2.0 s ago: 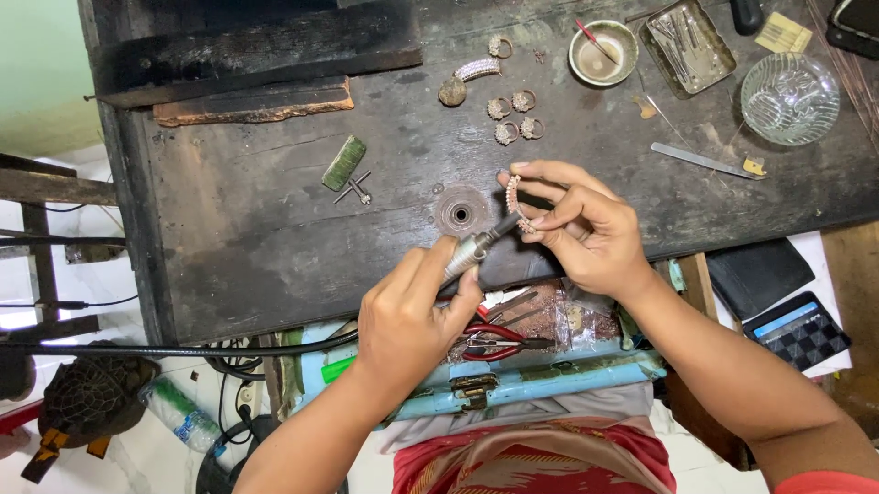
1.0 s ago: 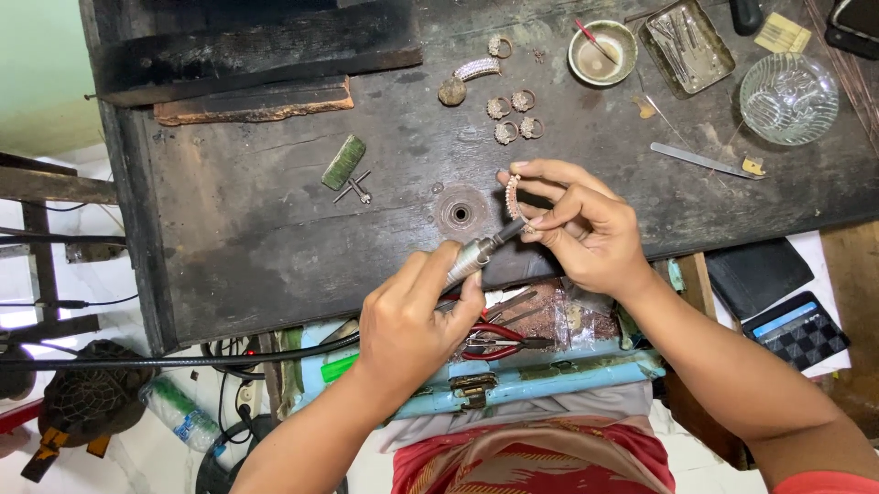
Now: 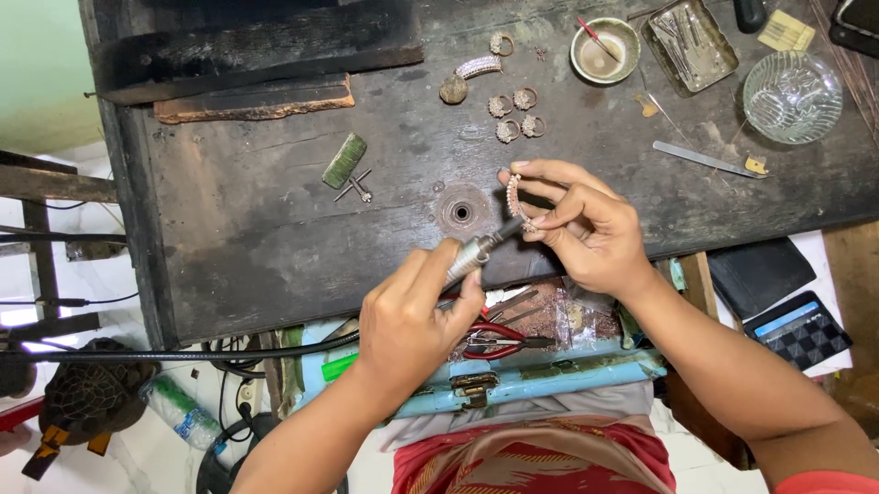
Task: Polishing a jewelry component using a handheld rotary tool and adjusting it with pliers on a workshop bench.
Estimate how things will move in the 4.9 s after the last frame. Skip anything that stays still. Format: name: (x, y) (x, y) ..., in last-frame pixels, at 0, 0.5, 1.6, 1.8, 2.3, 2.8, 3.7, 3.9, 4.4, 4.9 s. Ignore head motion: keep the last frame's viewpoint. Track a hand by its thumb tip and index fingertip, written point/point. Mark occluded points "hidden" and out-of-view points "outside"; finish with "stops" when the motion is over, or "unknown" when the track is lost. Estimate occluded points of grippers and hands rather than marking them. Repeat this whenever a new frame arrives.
silver rotary tool handpiece: (466, 258) (458, 252) (463, 256) (455, 250) (457, 249) (456, 251) (451, 249) stops
left hand: (473, 277)/(463, 253) (462, 269)/(452, 245) (469, 270)/(459, 246) (462, 266)/(451, 241) (461, 268)/(453, 244) (462, 268)/(452, 244) (455, 266)/(447, 244) stops
right hand: (521, 226)/(528, 226) (520, 227)/(527, 227) (544, 215)/(549, 211) (543, 216)/(548, 212) (546, 216)/(552, 209) (547, 215)/(552, 209) (540, 215)/(548, 213) stops

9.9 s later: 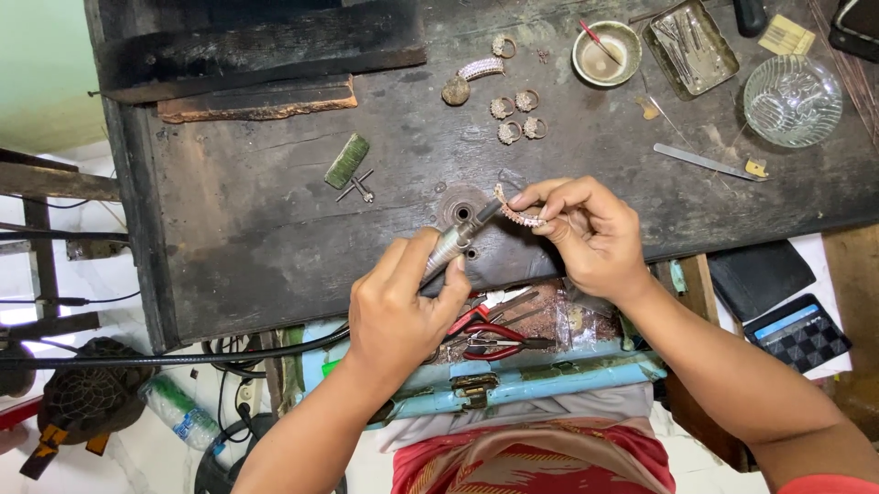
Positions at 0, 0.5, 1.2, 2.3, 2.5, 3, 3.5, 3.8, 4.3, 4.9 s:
silver rotary tool handpiece: (446, 247) (447, 247) (443, 243) (447, 244) (448, 245) (416, 228) (427, 217) (437, 222) (447, 232) (439, 245)
curved studded bracelet segment: (514, 215) (514, 215) (511, 218) (511, 218) (512, 217) (509, 226) (484, 261) (471, 258) (475, 262) (479, 268)
left hand: (454, 261)/(444, 244) (453, 260)/(445, 243) (450, 256)/(443, 238) (455, 258)/(445, 240) (455, 260)/(445, 243) (421, 235)/(413, 206) (452, 258)/(451, 240) (462, 262)/(456, 248) (471, 270)/(470, 253) (452, 266)/(463, 261)
right hand: (538, 216)/(545, 217) (538, 215)/(544, 218) (533, 219)/(541, 222) (532, 220)/(540, 223) (534, 219)/(541, 219) (540, 220)/(544, 216) (514, 261)/(520, 263) (489, 285)/(496, 277) (491, 273)/(492, 250) (486, 288)/(484, 250)

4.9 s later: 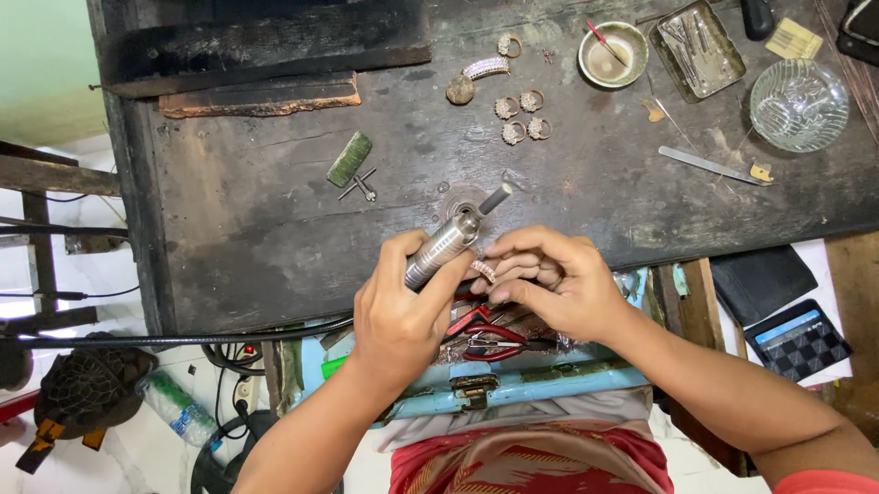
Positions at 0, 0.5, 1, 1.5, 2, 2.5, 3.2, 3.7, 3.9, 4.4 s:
silver rotary tool handpiece: (442, 246) (436, 246) (442, 252) (445, 263) (450, 265) (442, 262) (427, 233) (428, 236) (425, 238) (458, 269)
curved studded bracelet segment: (482, 269) (481, 270) (485, 274) (490, 281) (491, 283) (500, 271) (488, 238) (486, 258) (488, 260) (519, 223)
left hand: (455, 267)/(466, 262) (458, 264)/(465, 259) (458, 268)/(470, 263) (454, 278)/(471, 276) (457, 284)/(474, 279) (454, 276)/(477, 270) (463, 252)/(460, 235) (455, 253)/(459, 243) (456, 253)/(458, 245) (452, 288)/(461, 260)
right hand: (488, 289)/(487, 251) (494, 279)/(492, 264) (490, 281)/(487, 262) (500, 293)/(490, 256) (501, 298)/(491, 248) (502, 281)/(489, 228) (517, 244)/(518, 229) (504, 283)/(507, 276) (502, 282)/(510, 284) (530, 250)/(549, 227)

